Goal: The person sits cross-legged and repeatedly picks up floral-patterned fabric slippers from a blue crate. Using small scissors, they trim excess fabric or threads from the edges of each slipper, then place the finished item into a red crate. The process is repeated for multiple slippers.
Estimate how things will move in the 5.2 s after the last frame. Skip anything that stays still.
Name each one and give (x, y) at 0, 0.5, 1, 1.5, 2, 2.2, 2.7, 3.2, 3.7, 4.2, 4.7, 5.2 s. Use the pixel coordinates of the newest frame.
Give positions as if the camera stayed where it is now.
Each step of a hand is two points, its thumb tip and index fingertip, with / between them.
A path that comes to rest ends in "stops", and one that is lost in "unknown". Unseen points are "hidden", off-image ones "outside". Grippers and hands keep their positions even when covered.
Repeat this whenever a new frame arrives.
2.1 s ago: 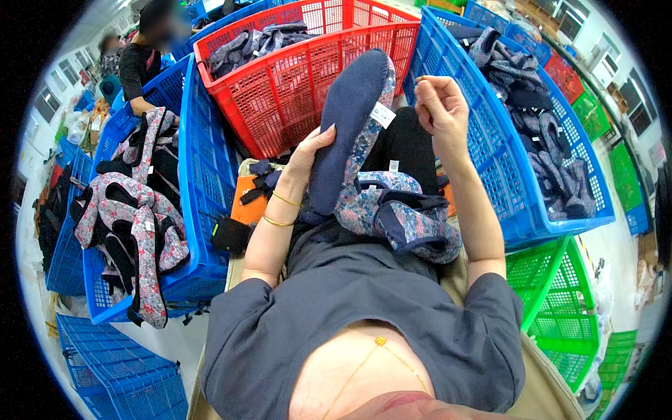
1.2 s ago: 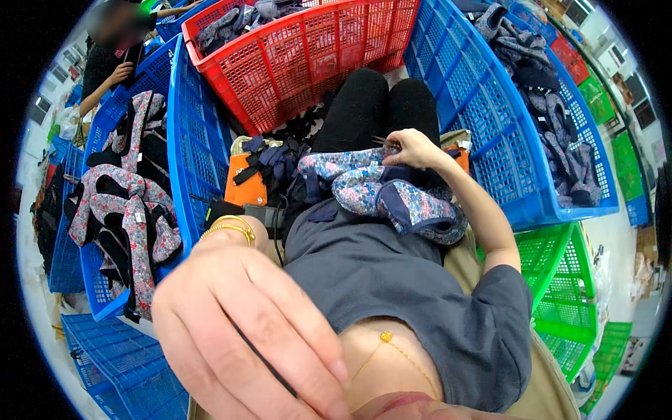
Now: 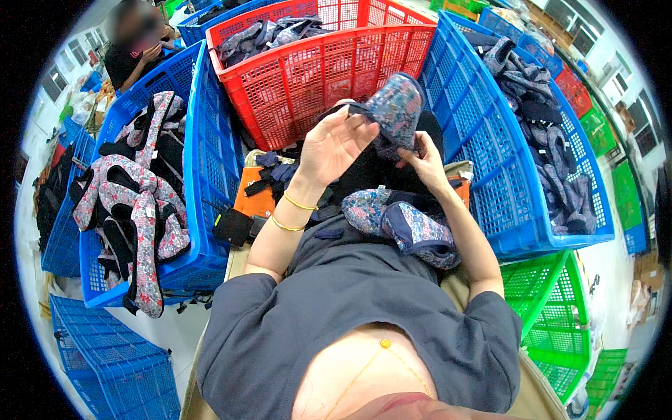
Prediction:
floral slipper with navy sole: (395, 113) (410, 115) (378, 147) (380, 150) (387, 152) (389, 153) (392, 151) (419, 106) (366, 119) (360, 129) hidden hidden
floral slipper with navy sole: (373, 208) (373, 208) (373, 208) (373, 208) (373, 208) (373, 208) (373, 208) (373, 208) (373, 208) (373, 208) (373, 208) (420, 134)
small black scissors: hidden hidden (419, 151) (409, 124) (410, 113) (415, 121) hidden hidden hidden (442, 139) (452, 133) (460, 129)
left hand: (335, 113)/(350, 107) (394, 118)/(399, 102) (389, 117)/(381, 110) (387, 115)/(392, 107) (399, 116)/(404, 108) (401, 119)/(407, 112) (402, 114)/(408, 113) (347, 114)/(350, 110) (346, 97)/(360, 87) (346, 105)/(358, 96) (340, 42)/(349, 38) (332, 115)/(349, 118)
right hand: (400, 150)/(405, 140) (407, 148)/(408, 138) (414, 162)/(419, 154) (411, 134)/(410, 119) (399, 132)/(410, 124) (399, 134)/(410, 126) (406, 153)/(417, 127) (460, 111)/(453, 108) (414, 145)/(411, 142) (425, 135)/(417, 138) (429, 201)/(429, 181) (438, 135)/(440, 131)

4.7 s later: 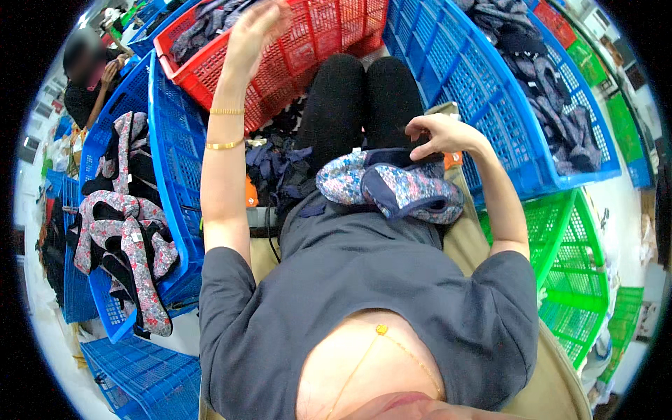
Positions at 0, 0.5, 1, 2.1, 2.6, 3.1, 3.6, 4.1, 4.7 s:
floral slipper with navy sole: (355, 174) (383, 85) (356, 101) (356, 136) (355, 142) (358, 143) (361, 165) (362, 170) (363, 170)
small black scissors: (422, 77) (432, 71) (397, 89) (411, 138) (408, 140) (406, 139) (390, 150) stops
left hand: (271, 11)/(282, 4) (282, 89)/(305, 86) (381, 135)/(374, 115) (363, 150)/(361, 120) (372, 162)/(376, 144) (354, 148)/(355, 141) (364, 143)/(360, 139) (366, 139)/(368, 126) (365, 133)/(365, 128)
right hand: (413, 155)/(410, 133) (407, 81)/(409, 77) (376, 97)/(381, 97) (375, 136)/(385, 130) (376, 140)/(386, 133) (397, 156)/(395, 127) (385, 167)/(396, 147) (378, 160)/(387, 141) (380, 158)/(390, 148)

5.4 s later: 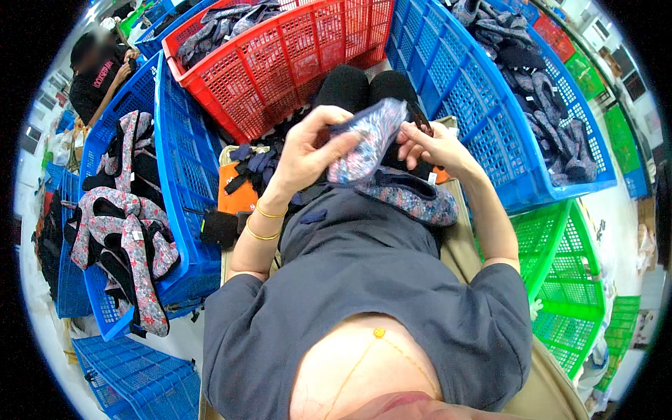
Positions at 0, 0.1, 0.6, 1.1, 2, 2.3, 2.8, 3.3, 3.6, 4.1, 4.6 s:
floral slipper with navy sole: (368, 142) (370, 116) (389, 95) (342, 100) outside hidden hidden hidden hidden hidden hidden
floral slipper with navy sole: (407, 196) (407, 196) (407, 196) (407, 196) (407, 196) (402, 194) (391, 128) (373, 159) (375, 157) (365, 186) (378, 197)
small black scissors: (419, 120) (416, 112) (428, 102) (408, 125) (444, 106) (438, 107) (427, 108) (416, 110) (418, 123) (411, 139) (415, 146)
left hand: (354, 139)/(352, 126) (340, 132)/(338, 116) (351, 135)/(355, 110) (336, 134)/(354, 117) outside (271, 47)/(275, 37) (343, 124)/(332, 69) (378, 175)/(368, 152) (380, 185)/(370, 152) (360, 153)/(364, 150) (381, 198)/(378, 171)
right hand: (404, 125)/(401, 142) (405, 112)/(384, 129) (387, 111)/(424, 70) (388, 114)/(371, 102) (421, 111)/(414, 111) (405, 181)/(403, 166) (397, 114)/(393, 100) (393, 121)/(387, 125) (391, 143)/(388, 140) (386, 154)/(382, 146) (386, 160)/(390, 160)

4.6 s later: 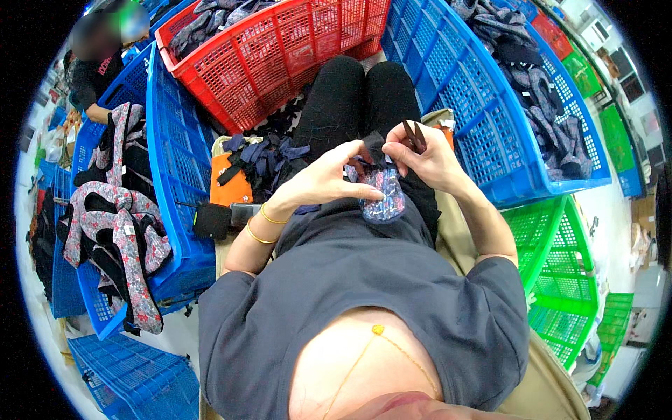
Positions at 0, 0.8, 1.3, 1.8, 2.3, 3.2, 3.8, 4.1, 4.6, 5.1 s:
floral slipper with navy sole: (378, 187) (378, 181) (380, 186) (384, 190) (384, 199) (381, 185) (378, 172) (382, 177) stops
small black scissors: (414, 136) (417, 147) (409, 163) (416, 168) (416, 178) (426, 136) (408, 161) stops
left hand: (378, 188)/(376, 161) (369, 162)/(374, 155) (383, 164)/(385, 151) (388, 164)/(394, 152) (392, 175)/(397, 162) (359, 168)/(365, 139) (387, 181)/(385, 167) (396, 185)/(391, 172) stops
right hand: (385, 150)/(389, 150) (411, 158)/(411, 143) (411, 176)/(422, 157) (399, 179)/(413, 162) (399, 190)/(408, 173) (416, 153)/(414, 142) (407, 174)/(410, 150) (411, 177)/(413, 152) (405, 176)/(412, 159) (407, 174)/(414, 159)

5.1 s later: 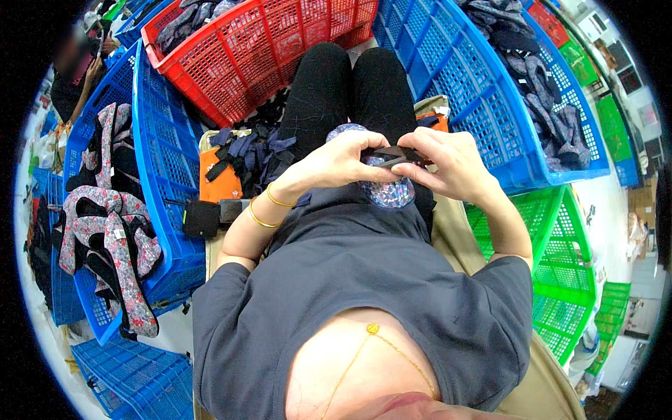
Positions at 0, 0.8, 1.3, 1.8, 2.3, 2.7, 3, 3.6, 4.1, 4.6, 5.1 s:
floral slipper with navy sole: (378, 171) (373, 154) (377, 156) (375, 157) (339, 82) (389, 55) (361, 67) (319, 111) (326, 110) (325, 120) (328, 115)
small black scissors: (399, 156) (403, 140) (404, 99) (401, 124) hidden hidden hidden (384, 76) (380, 79) (377, 89) (402, 82)
left hand: (391, 181)/(389, 163) (389, 168)/(393, 144) (383, 158)/(382, 135) (381, 160)/(381, 136) (387, 153)/(381, 139) (280, 91)/(292, 115) (321, 89)/(316, 67) (305, 95)/(332, 91) (323, 111)/(340, 96) (318, 121)/(345, 115) (327, 116)/(349, 109)
right hand: (400, 166)/(407, 150) (391, 142)/(395, 130) (410, 115)/(408, 97) (406, 122)/(410, 114) (401, 100)/(367, 109) (436, 77)/(385, 77) (370, 121)/(386, 81) (380, 90)/(385, 73) (376, 89)/(379, 72) (372, 105)/(377, 82) (378, 91)/(384, 70)

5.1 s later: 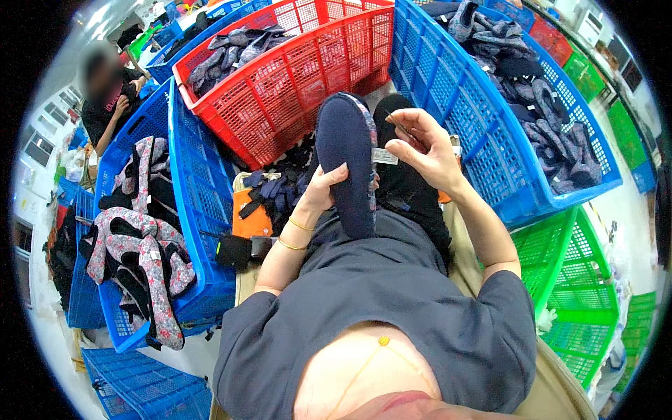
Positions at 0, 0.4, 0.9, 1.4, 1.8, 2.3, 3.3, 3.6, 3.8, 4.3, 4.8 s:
floral slipper with navy sole: (349, 163) (368, 128) (295, 46) (276, 31) hidden hidden hidden hidden hidden hidden hidden
small black scissors: (407, 132) (452, 82) (485, 102) (543, 103) hidden hidden (382, 110) hidden hidden hidden hidden
floral slipper with navy sole: hidden hidden hidden hidden (503, 24) (513, 34) (366, 116) (362, 118) (365, 117) (345, 123) (355, 161)
floral slipper with navy sole: hidden hidden hidden hidden (492, 41) (498, 52) (323, 145) (398, 186) stops
bunch of floral slippers: hidden hidden hidden hidden hidden hidden (564, 141) (564, 141) (564, 141) (557, 134) (513, 81)
left hand: (347, 165)/(367, 157) (373, 132)/(359, 113) (291, 30)/(289, 32) (267, 28)/(249, 27) (365, 81)/(368, 63) (358, 94)/(360, 82) (318, 94)/(323, 80) (342, 106)/(347, 94) (373, 131)/(385, 115) (377, 135)/(365, 124) (355, 134)/(347, 137)
right hand: (388, 142)/(392, 122) (436, 81)/(430, 90) (496, 106)/(496, 86) (530, 87)/(527, 88) (514, 29)/(524, 46) (487, 45)/(497, 58) (382, 114)/(380, 109) (541, 80)/(539, 72) (584, 158)/(588, 165) (557, 177)/(563, 182) (537, 165)/(544, 163)

